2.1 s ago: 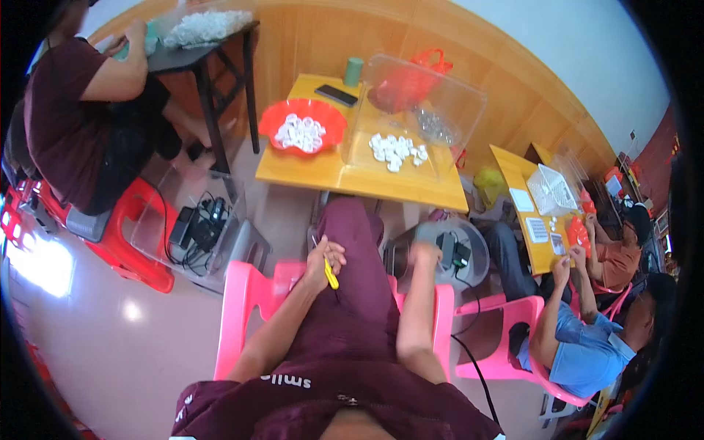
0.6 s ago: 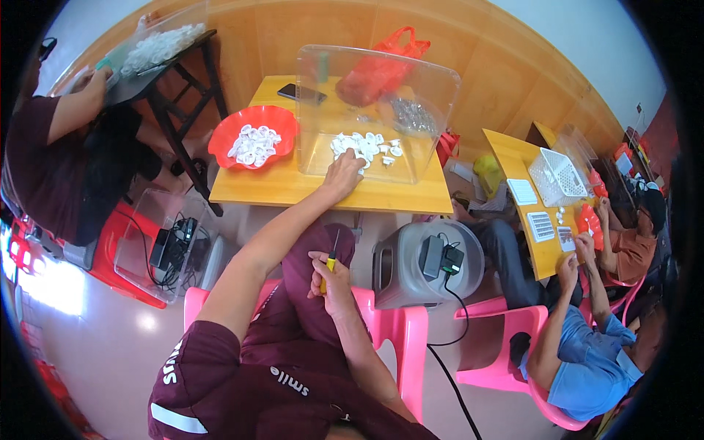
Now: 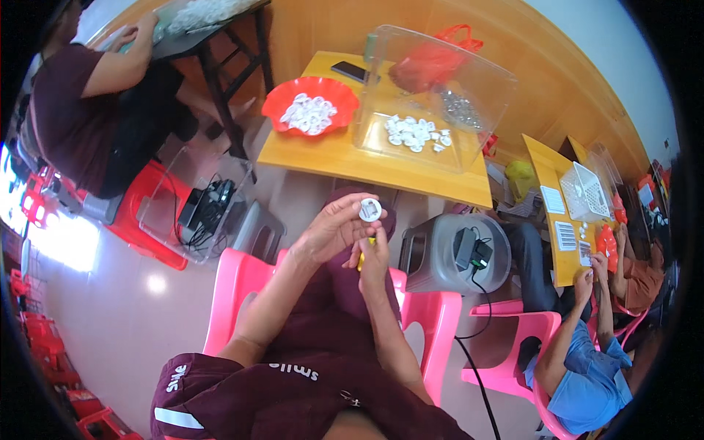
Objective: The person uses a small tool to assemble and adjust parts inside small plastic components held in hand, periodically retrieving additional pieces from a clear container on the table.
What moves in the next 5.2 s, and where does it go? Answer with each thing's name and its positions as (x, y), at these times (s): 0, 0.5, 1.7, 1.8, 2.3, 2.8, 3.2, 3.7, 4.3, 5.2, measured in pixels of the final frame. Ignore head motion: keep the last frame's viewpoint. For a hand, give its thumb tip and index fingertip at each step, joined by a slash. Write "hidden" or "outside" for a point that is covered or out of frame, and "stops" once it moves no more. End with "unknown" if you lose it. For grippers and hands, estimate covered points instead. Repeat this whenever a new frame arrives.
yellow-handled small tool: (367, 245) (397, 277) (376, 273) (376, 273) (376, 272) (373, 273) (374, 272) (377, 269) (369, 270) (371, 284)
round white plastic component: (370, 210) (350, 232) (360, 242) stops
left hand: (357, 200)/(374, 195) (330, 223)/(352, 214) (352, 251)/(364, 229) (353, 251)/(365, 230) (354, 252)/(366, 230) (353, 251)/(366, 231) (356, 251)/(368, 232) (353, 248)/(366, 228) stops
right hand: (365, 233)/(365, 220) (397, 258)/(405, 229) (370, 270)/(373, 241) (371, 270)/(373, 241) (371, 270)/(373, 243) (372, 268)/(369, 245) (367, 270)/(369, 246) (376, 269)/(374, 245) (370, 270)/(366, 245) (370, 272)/(368, 246)

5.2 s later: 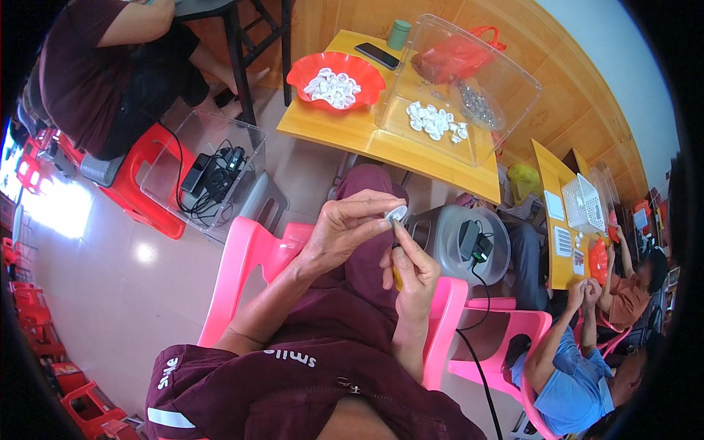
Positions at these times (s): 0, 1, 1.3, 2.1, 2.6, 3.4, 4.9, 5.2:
yellow-handled small tool: (396, 262) (389, 246) (394, 245) (392, 243) (391, 241) (383, 237) (389, 239) (389, 239)
round white plastic component: (396, 214) (391, 213) (388, 215) (386, 210) (388, 211) (385, 207) (380, 212) (381, 211)
left hand: (386, 224)/(401, 202) (383, 219)/(395, 202) (375, 210)/(391, 199) (378, 214)/(390, 199) (376, 212)/(392, 198) (374, 210)/(386, 194) (383, 215)/(387, 197) (384, 218)/(387, 198)
right hand: (396, 250)/(397, 223) (387, 246)/(389, 221) (393, 249)/(395, 223) (390, 244)/(390, 218) (392, 243)/(391, 218) (383, 237)/(390, 211) (386, 243)/(396, 213) (392, 241)/(398, 210)

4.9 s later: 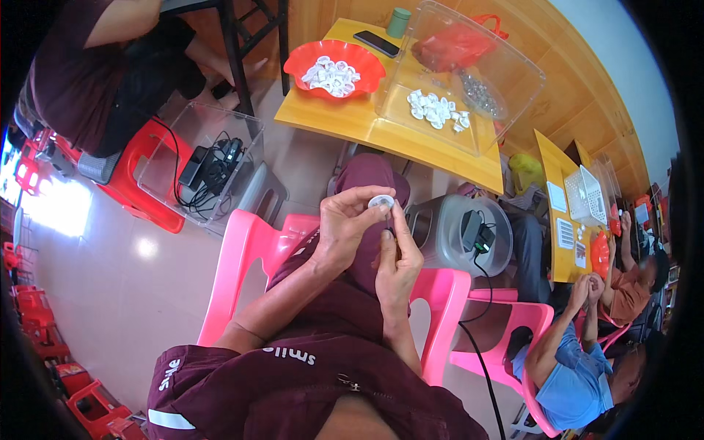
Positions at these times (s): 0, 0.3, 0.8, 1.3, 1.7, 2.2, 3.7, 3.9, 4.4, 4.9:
yellow-handled small tool: (391, 231) (390, 231) (390, 231) (392, 233) (390, 235) (401, 244) (387, 241) (395, 248) (392, 246) (393, 231)
round white plastic component: (381, 203) (383, 203) (381, 203) (383, 204) (382, 206) (387, 208) (382, 206) (382, 208) (383, 208) (360, 184)
left hand: (385, 207)/(388, 188) (385, 210)/(388, 188) (386, 211)/(388, 189) (386, 211)/(389, 192) (385, 210)/(389, 194) (383, 207)/(392, 194) (381, 210)/(387, 196) (374, 203)/(387, 194) (372, 203)/(387, 196) (350, 179)/(361, 167)

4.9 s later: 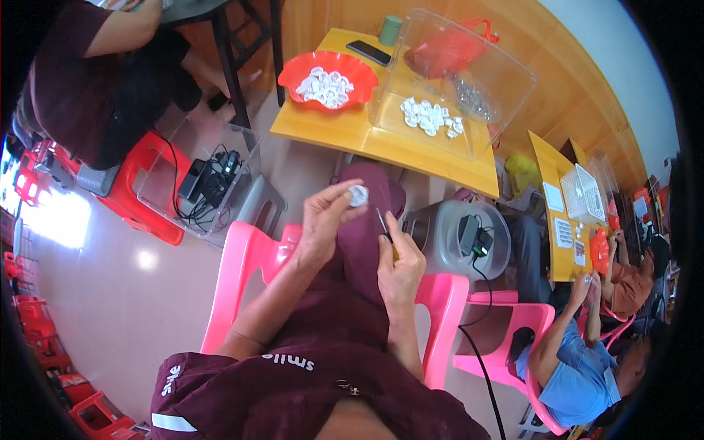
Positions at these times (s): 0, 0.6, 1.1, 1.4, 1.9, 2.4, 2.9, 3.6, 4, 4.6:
yellow-handled small tool: (391, 241) (363, 239) (321, 234) (322, 231) (322, 244) (324, 238) (320, 239) (317, 237) (321, 237) hidden
round white plastic component: (357, 196) (316, 90) hidden hidden hidden hidden hidden hidden hidden hidden
left hand: (347, 191)/(357, 179) (321, 94)/(313, 81) (454, 418)/(465, 412) outside outside outside outside outside outside (454, 134)/(454, 116)
right hand: (387, 237)/(390, 215) (356, 243)/(356, 227) (315, 228)/(317, 207) (318, 230)/(319, 209) (317, 243)/(317, 222) (319, 236)/(318, 219) (316, 237)/(315, 222) (315, 239)/(314, 223) (320, 238)/(321, 219) (314, 245)/(312, 227)

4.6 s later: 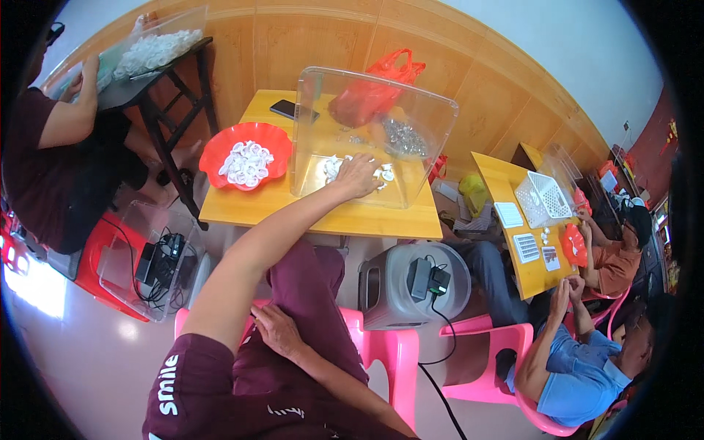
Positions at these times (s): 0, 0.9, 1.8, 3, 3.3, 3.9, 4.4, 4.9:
yellow-handled small tool: hidden hidden hidden (377, 323) (367, 327) (351, 322) stops
round white plastic component: hidden hidden (372, 159) (354, 297) (345, 293) (331, 290) stops
left hand: (381, 184)/(380, 163) (384, 180)/(390, 166) (371, 163)/(374, 151) (342, 309)/(352, 285) (335, 294)/(348, 273) (319, 286)/(339, 274) stops
right hand: (258, 319)/(253, 303) (256, 322)/(250, 307) (256, 316)/(255, 301) (353, 306)/(363, 291) (377, 309)/(380, 280) (344, 315)/(340, 294) stops

